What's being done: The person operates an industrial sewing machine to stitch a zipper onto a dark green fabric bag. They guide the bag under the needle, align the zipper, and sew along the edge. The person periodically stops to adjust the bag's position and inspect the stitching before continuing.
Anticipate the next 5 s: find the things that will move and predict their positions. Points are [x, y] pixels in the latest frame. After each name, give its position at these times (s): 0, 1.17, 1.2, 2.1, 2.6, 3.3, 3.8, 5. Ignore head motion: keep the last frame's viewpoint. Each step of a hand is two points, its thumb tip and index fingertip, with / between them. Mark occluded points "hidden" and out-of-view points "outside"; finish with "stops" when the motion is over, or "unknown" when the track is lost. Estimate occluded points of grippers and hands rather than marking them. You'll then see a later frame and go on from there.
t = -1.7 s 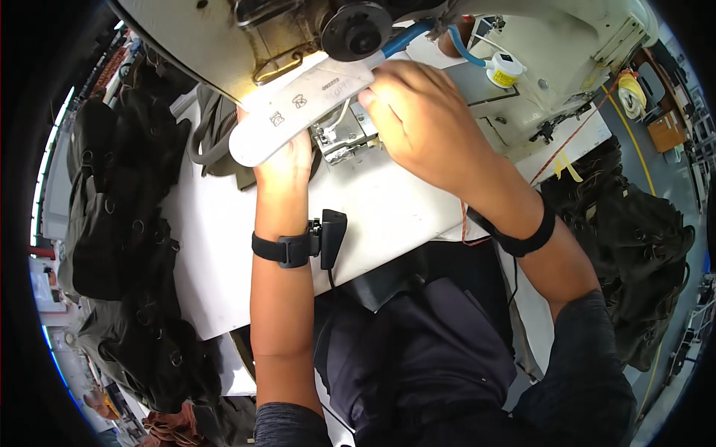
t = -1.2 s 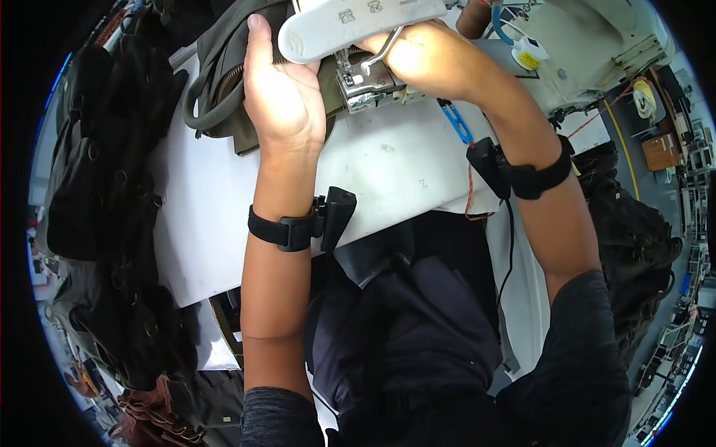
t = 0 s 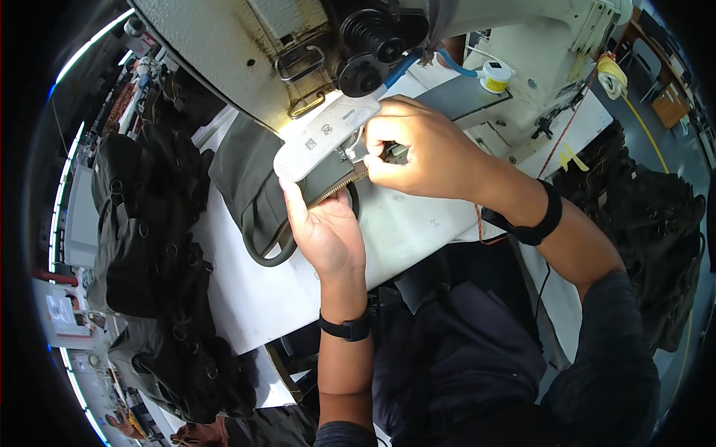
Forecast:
left hand: [278, 182]/[296, 148] [308, 153]/[316, 135] [311, 153]/[317, 135] [327, 172]/[319, 153] [324, 179]/[341, 168] [364, 191]/[339, 182] [364, 193]/[352, 187] [337, 181]/[340, 187]
right hand: [376, 163]/[395, 154] [343, 114]/[352, 110] [344, 112]/[354, 105] [355, 126]/[362, 107] [354, 124]/[365, 110] [350, 126]/[367, 112] [360, 127]/[375, 113] [346, 125]/[366, 109]

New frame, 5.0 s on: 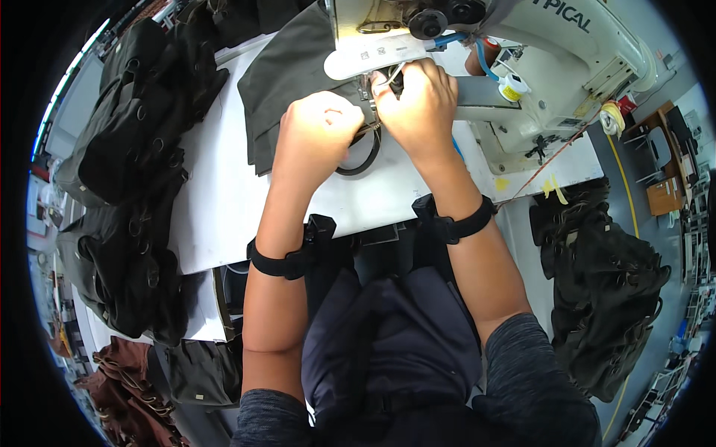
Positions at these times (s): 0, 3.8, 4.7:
left hand: [349, 119]/[348, 127] [338, 136]/[358, 112] [328, 133]/[356, 109]
right hand: [374, 78]/[396, 72] [399, 81]/[414, 70] [369, 120]/[360, 138]

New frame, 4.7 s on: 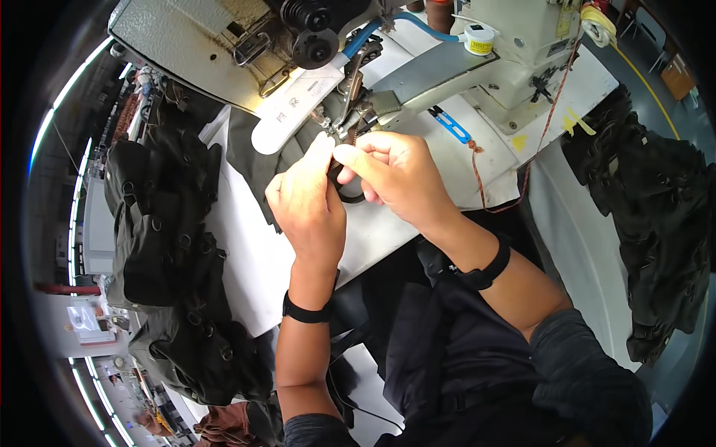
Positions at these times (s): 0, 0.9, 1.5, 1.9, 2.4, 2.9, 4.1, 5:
dark green fabric bag with zipper: [268, 168] [257, 166] [257, 163] [261, 162] [259, 160] [256, 161] [257, 149] [277, 160]
left hand: [320, 175]/[330, 144] [320, 173]/[329, 147] [330, 159]/[333, 148] [331, 162]/[332, 151] [327, 160]/[330, 147] [326, 152]/[328, 144] [322, 150]/[326, 141] [316, 150]/[321, 144]
right hand: [345, 151]/[348, 170] [348, 134]/[348, 159] [350, 129]/[368, 147] [348, 123]/[349, 123] [343, 115]/[359, 127] [344, 113]/[354, 122] [385, 102]/[375, 97] [343, 110]/[361, 136]

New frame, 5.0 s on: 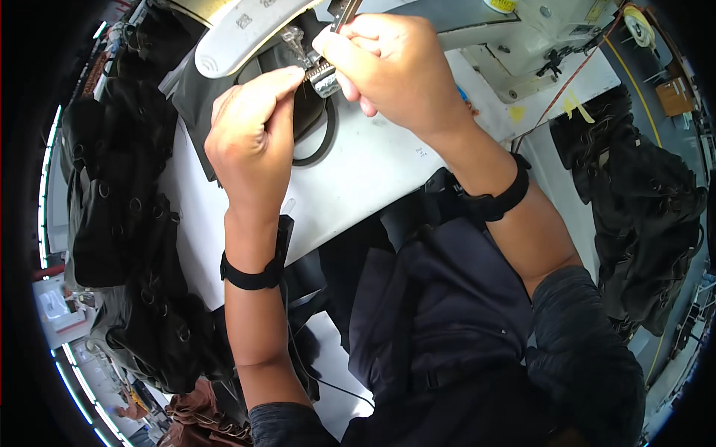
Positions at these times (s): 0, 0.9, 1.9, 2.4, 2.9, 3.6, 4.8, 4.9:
dark green fabric bag with zipper: [235, 101] [279, 197] [310, 216] [305, 218] [311, 219] [306, 208] [303, 200] [304, 208]
left hand: [286, 91]/[293, 82] [281, 114]/[274, 106] [283, 86]/[289, 79] [286, 88]/[294, 95] [296, 103]/[300, 97] [296, 84]/[296, 89] [282, 43]/[292, 9] [276, 51]/[289, 23]
right hand: [328, 41]/[346, 76] [325, 43]/[330, 65] [340, 141]/[337, 150] [334, 112]/[317, 126] [325, 124]/[319, 131] [355, 139]/[348, 151] [375, 123]/[388, 163] [393, 158]/[394, 193]

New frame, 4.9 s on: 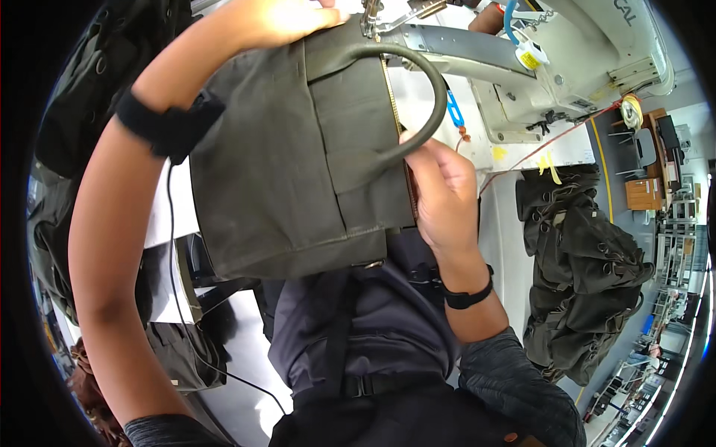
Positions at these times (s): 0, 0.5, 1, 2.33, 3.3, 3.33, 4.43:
dark green fabric bag with zipper: [300, 156] [322, 153] [319, 141] [332, 124] [309, 88] [309, 88] [274, 41]
left hand: [343, 11]/outside [357, 212]/[381, 208] [356, 220]/[368, 217] [388, 251]/[362, 167] [393, 193]/[371, 118] [392, 191]/[370, 116] [351, 90]/[341, 39]
right hand: [405, 139]/[392, 170] [402, 184]/[403, 218] [387, 204]/[381, 238] [383, 211]/[378, 250] [389, 160]/[379, 185] [388, 158]/[380, 186] [367, 57]/[361, 87]

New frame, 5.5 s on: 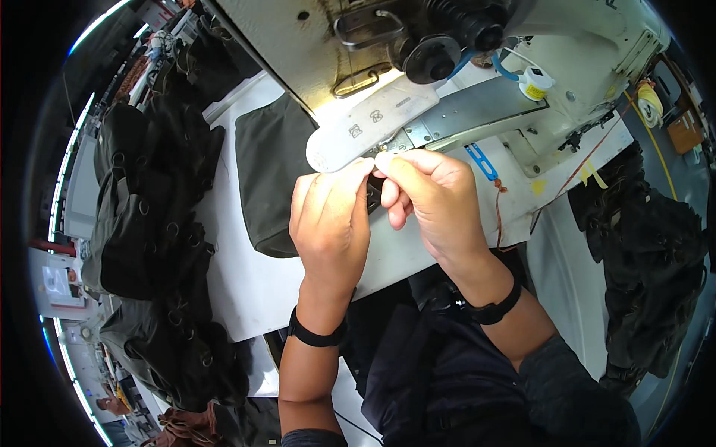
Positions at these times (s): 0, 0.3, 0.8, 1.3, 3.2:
left hand: [360, 178]/[366, 167] [358, 169]/[360, 159] [354, 165]/[357, 154] [352, 161]/[356, 151] [354, 157]/[357, 146]
right hand: [387, 157]/[380, 176] [392, 157]/[382, 172] [392, 126]/[388, 147] [388, 128]/[395, 156] unknown

